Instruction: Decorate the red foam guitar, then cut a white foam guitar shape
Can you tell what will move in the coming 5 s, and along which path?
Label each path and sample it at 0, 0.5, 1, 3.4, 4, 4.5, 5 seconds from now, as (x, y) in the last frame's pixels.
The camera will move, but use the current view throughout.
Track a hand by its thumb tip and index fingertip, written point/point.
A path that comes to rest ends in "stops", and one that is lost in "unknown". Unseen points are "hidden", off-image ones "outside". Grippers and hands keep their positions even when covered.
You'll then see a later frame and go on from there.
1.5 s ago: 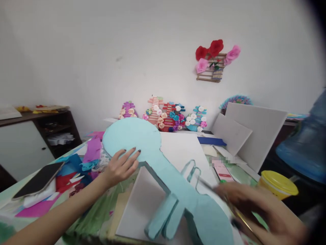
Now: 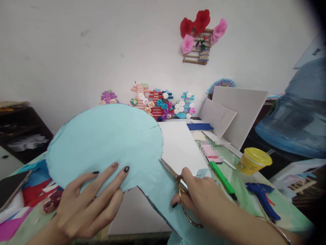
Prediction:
light blue foam guitar: (140, 170) (141, 170) (140, 165) (156, 172) (152, 168) (151, 167) (125, 145)
gold-handled scissors: (181, 182) (181, 184) (186, 180) hidden (191, 176) (185, 174) (171, 130)
left hand: (114, 189)/(120, 196) (114, 190)/(121, 197) (111, 187)/(117, 190) (134, 164)/(132, 135) (128, 159)/(126, 123) (93, 152)/(97, 140) (75, 167)/(58, 153)
right hand: (180, 192)/(184, 186) (178, 192)/(184, 190) (184, 186)/(182, 182) unknown

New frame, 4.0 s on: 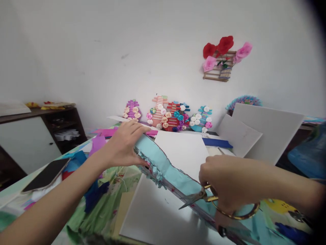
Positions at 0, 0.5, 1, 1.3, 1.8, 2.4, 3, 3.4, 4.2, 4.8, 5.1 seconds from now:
light blue foam guitar: (171, 177) (167, 176) (149, 150) (142, 164) (147, 171) (147, 172) (157, 166) (161, 165) (164, 162) (165, 157) (166, 157)
gold-handled scissors: (209, 194) (202, 190) (194, 145) (198, 168) (178, 151) (179, 153) (187, 152) (188, 154) (190, 157) (189, 162) (190, 164)
left hand: (150, 164)/(153, 132) (121, 152)/(124, 142) (111, 162)/(103, 149) (112, 182)/(107, 166) (114, 182)/(110, 165) (121, 179)/(117, 164) (137, 168)/(134, 157) (144, 166)/(140, 156) (150, 170)/(145, 155) (150, 170)/(148, 156) (149, 174)/(151, 159)
right hand: (218, 210)/(215, 196) (212, 202)/(204, 190) (189, 154)/(188, 147) (196, 177)/(193, 162) (181, 162)/(172, 148) (181, 162)/(170, 149) (188, 161)/(177, 148) (192, 164)/(180, 150) (194, 166)/(181, 153) (193, 173)/(181, 158) (194, 175)/(181, 162)

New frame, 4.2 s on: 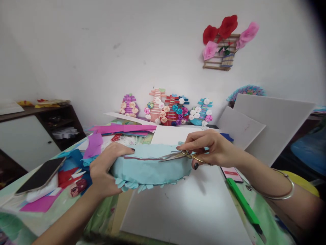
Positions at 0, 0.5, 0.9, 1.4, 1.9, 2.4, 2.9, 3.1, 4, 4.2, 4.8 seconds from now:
light blue foam guitar: (158, 161) (158, 155) (159, 155) (160, 155) (161, 156) (162, 156) (163, 157) (164, 157) (164, 159) (164, 159) (166, 160)
gold-handled scissors: (186, 154) (186, 160) (186, 162) (185, 168) (185, 170) (187, 176) (189, 181) (190, 182) (192, 188) stops
left hand: (141, 171)/(135, 154) (141, 171)/(140, 155) (140, 175)/(142, 158) (145, 184)/(145, 161) (144, 182)/(146, 162) (147, 185)/(149, 166) (150, 186)/(151, 167) (150, 185)/(152, 168) (153, 190)/(155, 171) (152, 189)/(155, 171) (158, 189)/(159, 170)
right hand: (190, 164)/(177, 150) (190, 172)/(176, 156) (191, 174)/(177, 160) (190, 178)/(177, 170) (192, 179)/(177, 171) (190, 200)/(181, 177) (189, 209)/(183, 185) (188, 204)/(181, 182) (192, 203)/(181, 181) (190, 210)/(182, 183) (186, 215)/(180, 180)

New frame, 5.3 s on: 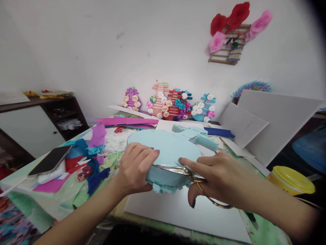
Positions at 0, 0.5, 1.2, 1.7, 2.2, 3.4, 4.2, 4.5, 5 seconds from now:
light blue foam guitar: (169, 148) (171, 149) (175, 146) (178, 148) (172, 148) (176, 148) (179, 148) (180, 148) (181, 148)
gold-handled scissors: (191, 174) (191, 172) (200, 173) (211, 180) (213, 178) (207, 178) stops
left hand: (158, 170)/(162, 154) (158, 166)/(164, 151) (158, 166)/(150, 140) (147, 147)/(154, 142) (140, 150)/(149, 145) (147, 150)/(157, 145) (152, 152)/(163, 147) (152, 152)/(165, 148) (154, 156)/(167, 152)
right hand: (183, 199)/(183, 167) (186, 185)/(185, 162) (198, 172)/(196, 154) (205, 187)/(202, 162) (210, 201)/(204, 171) (200, 203)/(220, 178) (193, 204)/(215, 180) (193, 202)/(213, 182) (192, 202)/(211, 180)

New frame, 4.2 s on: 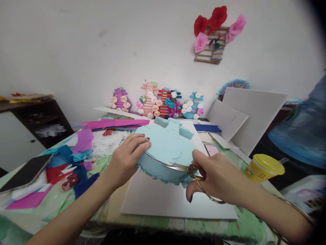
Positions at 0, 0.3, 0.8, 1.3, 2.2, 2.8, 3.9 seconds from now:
light blue foam guitar: (167, 145) (168, 145) (170, 145) (173, 147) (181, 149) (185, 150) (192, 153)
gold-handled scissors: (192, 171) (192, 172) (193, 173) (196, 175) (204, 176) (207, 178) (210, 180)
left hand: (141, 151)/(152, 145) (141, 152)/(153, 147) (144, 155)/(156, 150) (150, 160)/(165, 151) (166, 165)/(174, 152) (171, 164)/(175, 150) (186, 170)/(190, 156)
right hand: (182, 196)/(200, 172) (182, 195)/(199, 174) (182, 195)/(198, 173) (185, 198)/(203, 177) (194, 195)/(211, 178) (195, 200)/(212, 179) (198, 199)/(216, 178)

